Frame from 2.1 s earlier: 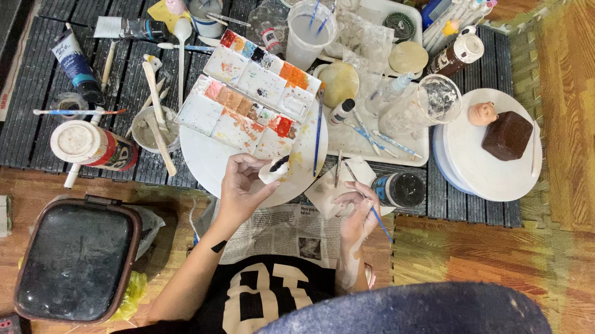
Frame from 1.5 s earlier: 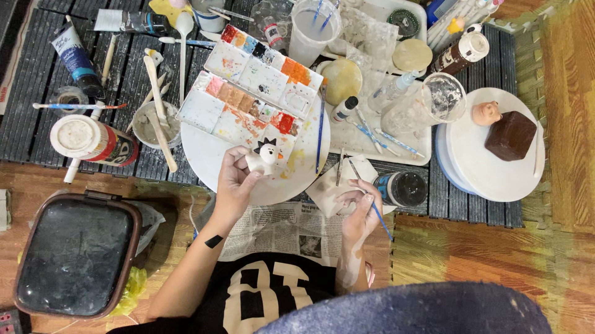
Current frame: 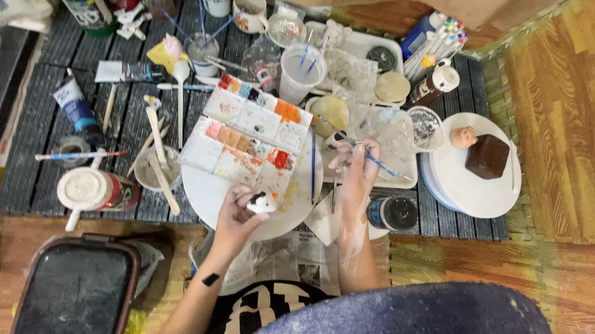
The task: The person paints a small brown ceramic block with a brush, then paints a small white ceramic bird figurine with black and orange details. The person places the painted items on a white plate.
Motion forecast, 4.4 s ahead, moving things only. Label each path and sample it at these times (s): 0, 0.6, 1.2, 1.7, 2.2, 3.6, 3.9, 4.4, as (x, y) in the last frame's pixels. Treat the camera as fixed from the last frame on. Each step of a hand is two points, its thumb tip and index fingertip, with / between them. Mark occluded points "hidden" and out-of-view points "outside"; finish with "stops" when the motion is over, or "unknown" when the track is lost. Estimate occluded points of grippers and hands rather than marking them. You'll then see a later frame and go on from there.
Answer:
white ceramic bird figurine: (260, 203) (242, 193) (237, 182) (251, 172) (344, 154) (366, 125) (397, 126) (467, 177)
thin light-blue paintbrush: (363, 151) (344, 122) (221, 45) (229, 61) stops
left hand: (267, 214)/(252, 191) (249, 204)/(224, 184) (246, 194)/(221, 176) (258, 187)/(231, 163) (336, 168)/(325, 136) (364, 134)/(357, 110) (396, 140)/(390, 115) (451, 182)/(461, 161)
right hand: (361, 146)/(356, 145) (330, 115)/(333, 115) (207, 41)/(212, 39) (275, 93)/(275, 75) (382, 163)/(386, 136) (425, 189)/(431, 180) (434, 196)/(442, 188) (458, 214)/(474, 206)

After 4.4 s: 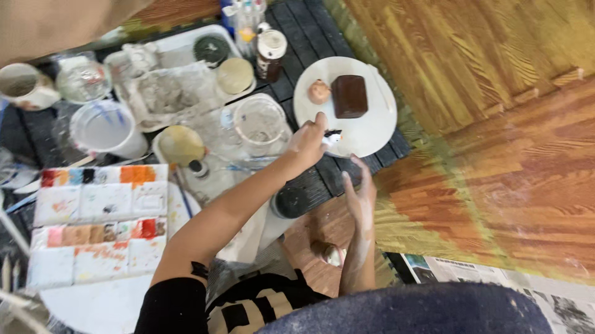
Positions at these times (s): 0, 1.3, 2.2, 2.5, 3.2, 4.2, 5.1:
tan clay face figurine: (319, 91) (319, 91) (319, 91) (320, 91) (326, 93) (159, 313) outside
left hand: (325, 145)/(321, 122) (297, 201)/(309, 169) (248, 165)/(246, 159) (248, 156)/(253, 131) (250, 162)/(249, 137) outside/(137, 309) outside
right hand: (345, 174)/(354, 158) (310, 171)/(283, 157) (309, 132)/(310, 124) (305, 109)/(329, 58) (318, 112)/(331, 61) (174, 328)/(127, 306) outside/(139, 310)

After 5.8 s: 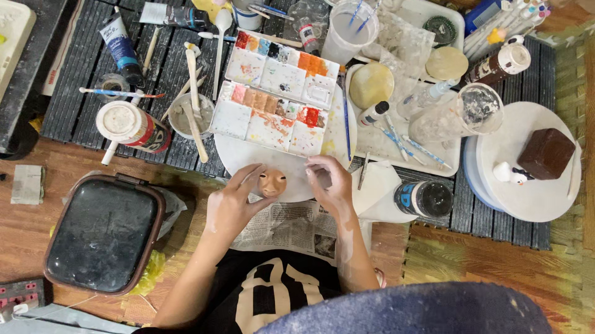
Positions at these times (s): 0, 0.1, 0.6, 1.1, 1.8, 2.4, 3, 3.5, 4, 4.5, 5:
tan clay face figurine: (271, 182) (274, 181) (280, 179) (279, 179) (276, 177) (284, 174) (284, 174) (279, 177) (283, 180) (300, 191) (300, 178)
dark-blue paintbrush with orange bristles: (347, 116) (347, 116) (347, 116) (347, 116) (346, 107) (384, 159) (375, 208) (366, 188) (347, 177) (360, 164) (376, 167)
left hand: (275, 198)/(261, 170) (277, 196)/(263, 169) (279, 191)/(270, 166) (279, 193)/(269, 167) (282, 191)/(266, 164) (277, 196)/(264, 162) (281, 196)/(268, 162) (290, 198)/(264, 147) (271, 194)/(291, 161) (293, 208)/(304, 171) (306, 196)/(280, 152)
right hand: (308, 172)/(311, 161) (308, 172)/(310, 161) (304, 176)/(307, 165) (306, 176)/(307, 166) (346, 128)/(353, 115) (376, 174)/(390, 155) (378, 235)/(371, 202) (369, 200)/(366, 192) (303, 217)/(331, 185) (330, 183)/(349, 160) (348, 186)/(360, 171)

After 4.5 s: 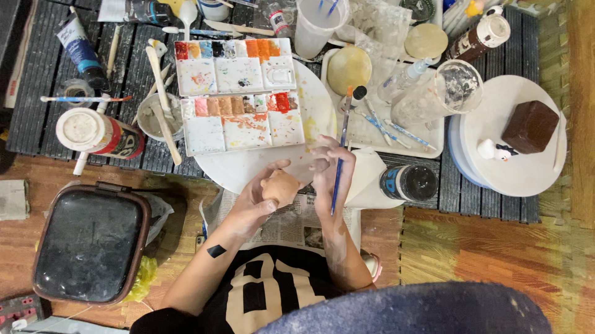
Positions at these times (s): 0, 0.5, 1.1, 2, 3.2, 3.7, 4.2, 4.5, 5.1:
tan clay face figurine: (281, 187) (281, 174) (280, 173) (272, 177) stops
dark-blue paintbrush with orange bristles: (340, 156) (361, 156) (393, 191) (391, 192) (383, 152) outside outside outside (230, 10)
left hand: (274, 206)/(286, 165) (290, 192)/(259, 147) (288, 184)/(261, 148) (281, 195)/(251, 167) (272, 199)/(256, 161) (264, 204)/(252, 155) (265, 200)/(250, 152) (261, 199)/(247, 154) (263, 203)/(248, 157)
right hand: (311, 177)/(330, 152) (332, 178)/(343, 162) (396, 208)/(378, 190) (391, 201)/(391, 189) (380, 153)/(378, 152) (298, 16)/(298, 14) outside outside outside

